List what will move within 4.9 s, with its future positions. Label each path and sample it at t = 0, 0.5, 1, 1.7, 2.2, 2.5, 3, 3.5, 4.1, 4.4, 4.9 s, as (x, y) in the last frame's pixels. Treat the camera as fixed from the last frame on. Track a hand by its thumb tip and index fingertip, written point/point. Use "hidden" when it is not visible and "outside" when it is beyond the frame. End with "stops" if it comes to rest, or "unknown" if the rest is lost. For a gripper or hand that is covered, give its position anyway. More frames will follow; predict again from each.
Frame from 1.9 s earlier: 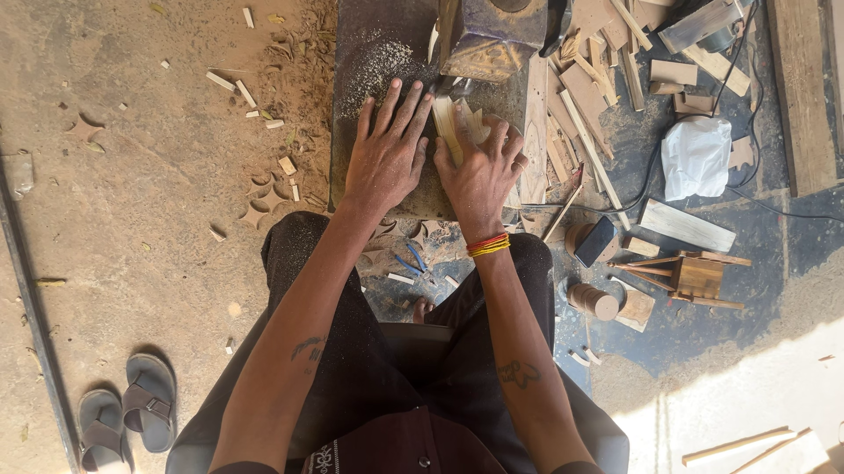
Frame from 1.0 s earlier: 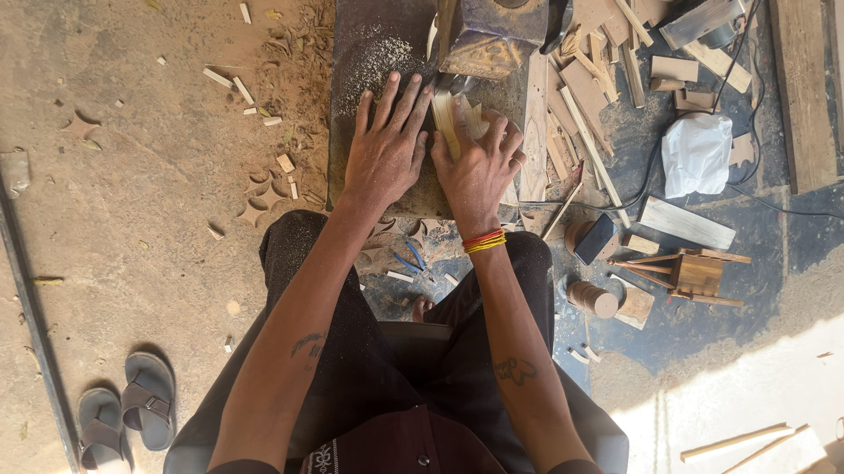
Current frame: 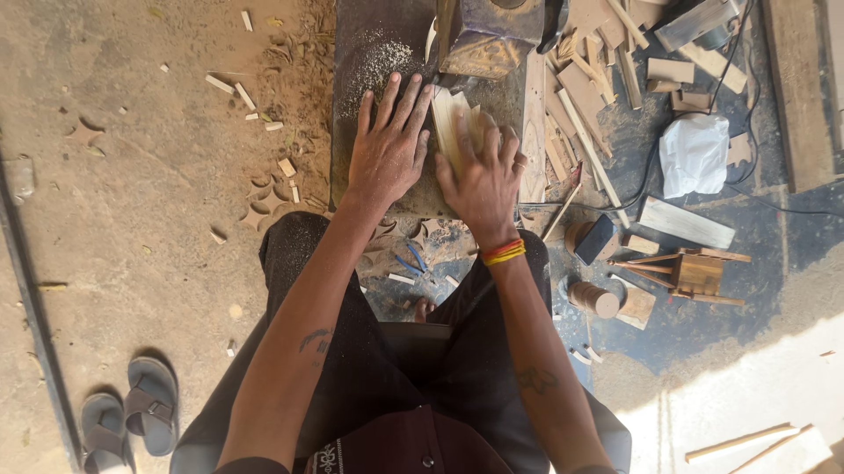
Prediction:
pale notched wooden board: (466, 133) (460, 131) (459, 139) (457, 134) (458, 145) (455, 144) stops
left hand: (425, 133)/(426, 88) (444, 190)/(445, 151) (442, 186)/(448, 148) (407, 130)/(412, 86) (408, 130)/(425, 99) (407, 133)/(421, 102) (411, 131)/(422, 99) (412, 131)/(424, 98) (411, 130)/(423, 96) stops
right hand: (437, 150)/(460, 107) (438, 158)/(458, 111) (439, 156)/(457, 109) (446, 158)/(458, 110) (441, 161)/(456, 114) (435, 172)/(452, 117) stops

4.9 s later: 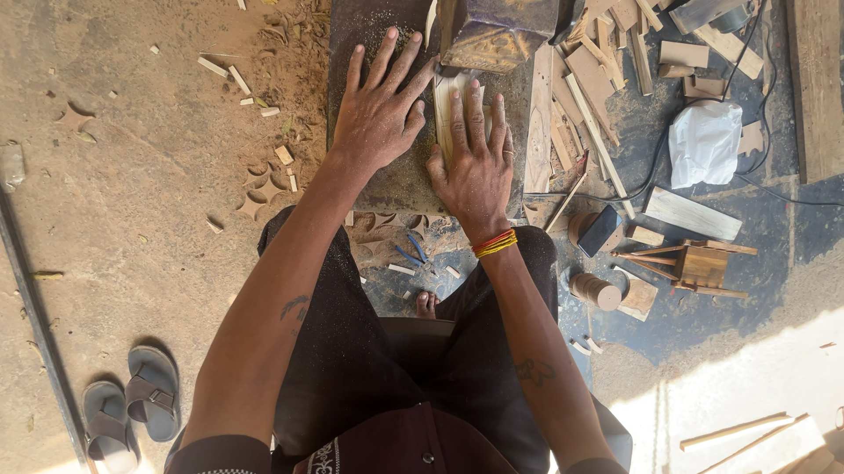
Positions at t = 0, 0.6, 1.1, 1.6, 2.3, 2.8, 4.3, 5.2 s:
left hand: (419, 104)/(432, 61) (419, 104)/(433, 62) (421, 103)/(437, 59) (420, 101)/(437, 57) (421, 102)/(437, 59) (423, 104)/(441, 61) (443, 161)/(438, 79) (439, 159)/(439, 76)

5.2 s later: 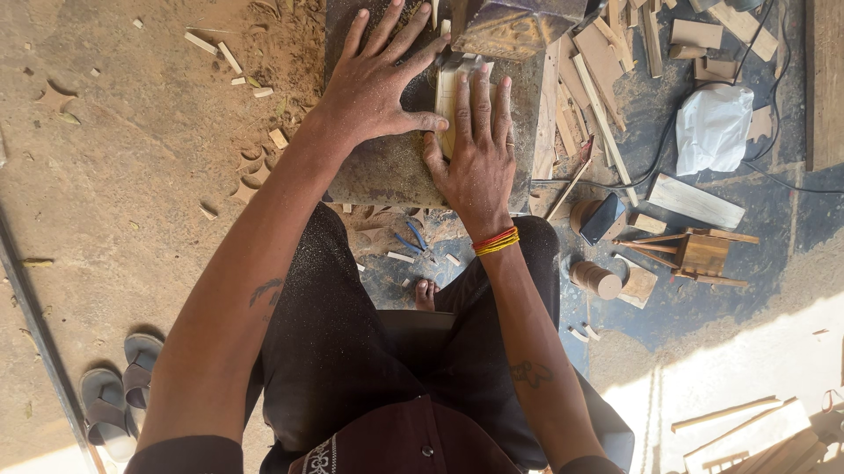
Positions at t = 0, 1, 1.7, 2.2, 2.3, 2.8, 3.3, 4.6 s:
left hand: (443, 133)/(445, 40) (439, 131)/(440, 42) (439, 127)/(444, 42) (438, 122)/(444, 41) (438, 118)/(444, 39) (437, 118)/(444, 36) (438, 116)/(442, 35) (487, 127)/(446, 91)
right hand: (431, 130)/(464, 76) (431, 128)/(461, 76) (429, 126)/(463, 76) (426, 122)/(463, 77) (426, 122)/(464, 75) (426, 119)/(465, 72) (427, 120)/(467, 73) (486, 119)/(479, 77)

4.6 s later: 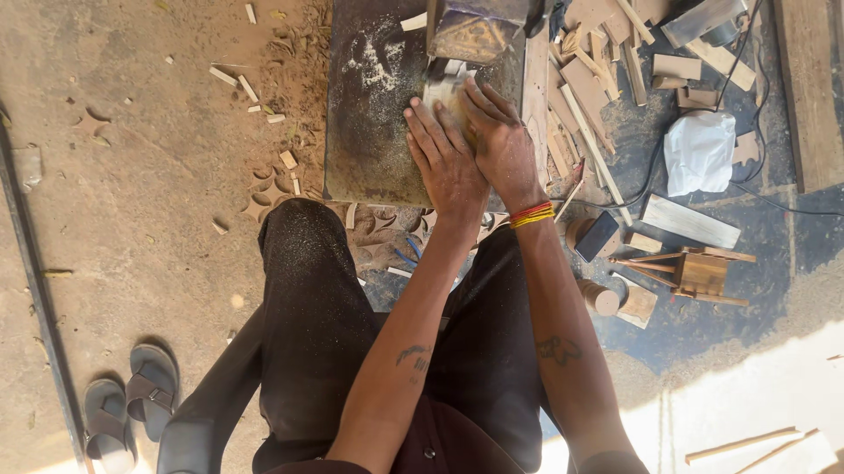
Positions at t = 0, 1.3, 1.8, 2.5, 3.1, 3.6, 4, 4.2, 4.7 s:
pale notched wooden board: (450, 112) (444, 110) (442, 115) (431, 127) (418, 134) (411, 133) (412, 132) (411, 132) (405, 132)
left hand: (473, 136)/(435, 104) (460, 141)/(425, 106) (449, 139)/(403, 96) (452, 152)/(401, 102) (428, 167)/(396, 98) (414, 143)/(393, 93) (409, 139)/(393, 91) (410, 140)/(395, 93) (426, 178)/(395, 90)
right hand: (471, 127)/(463, 90) (466, 143)/(457, 106) (463, 151)/(453, 118) (475, 123)/(462, 83) (460, 147)/(455, 101) (457, 156)/(451, 111) (454, 159)/(451, 115) (455, 163)/(450, 119) (445, 163)/(448, 122)

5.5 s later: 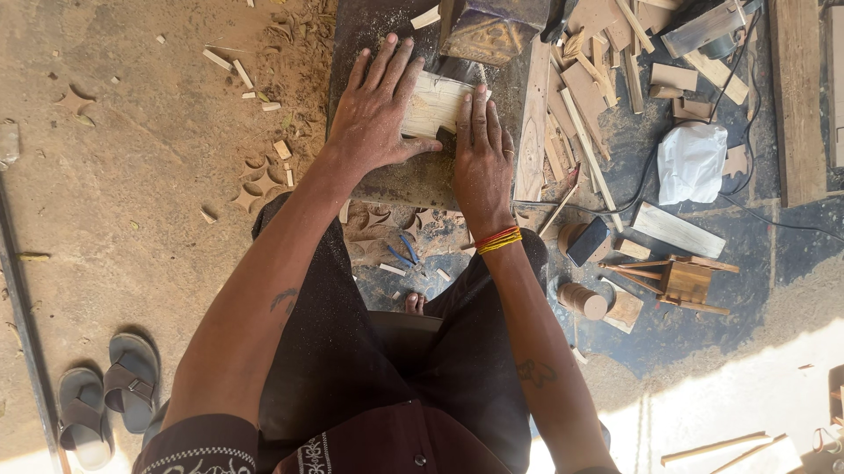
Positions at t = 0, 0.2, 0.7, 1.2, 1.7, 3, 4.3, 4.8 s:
pale notched wooden board: (422, 103) (423, 103) (420, 102) (421, 102) (415, 103) (411, 89) (417, 85) (418, 84)
left hand: (439, 155)/(415, 60) (439, 155)/(414, 59) (435, 155)/(413, 59) (440, 145)/(415, 56) (432, 133)/(408, 61) (425, 106)/(422, 59) (423, 89)/(438, 55) (422, 89)/(439, 55)
right hand: (461, 141)/(469, 94) (465, 144)/(468, 95) (465, 142)/(465, 96) (460, 143)/(465, 96) (469, 161)/(463, 107) (446, 164)/(446, 119) (421, 158)/(435, 127) (421, 157)/(436, 127)

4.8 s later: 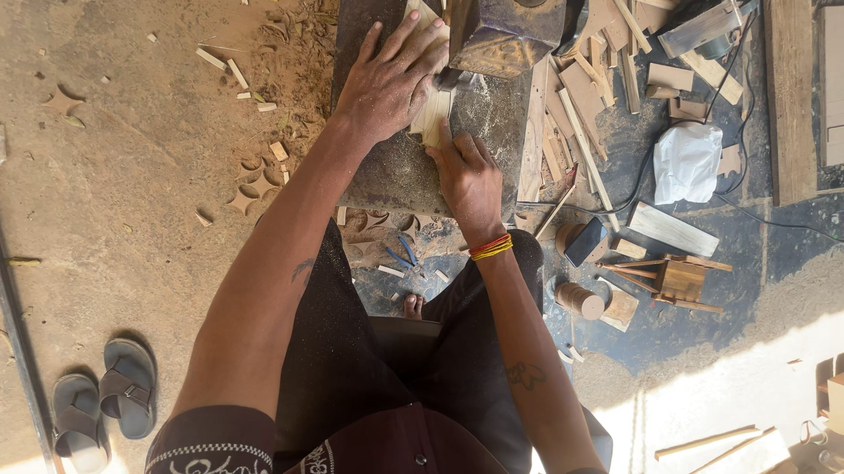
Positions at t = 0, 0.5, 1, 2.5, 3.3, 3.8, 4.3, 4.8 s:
left hand: (427, 80)/(446, 45) (426, 80)/(444, 43) (427, 81)/(448, 46) (426, 80)/(442, 38) (423, 72)/(436, 36) (416, 72)/(429, 36) stops

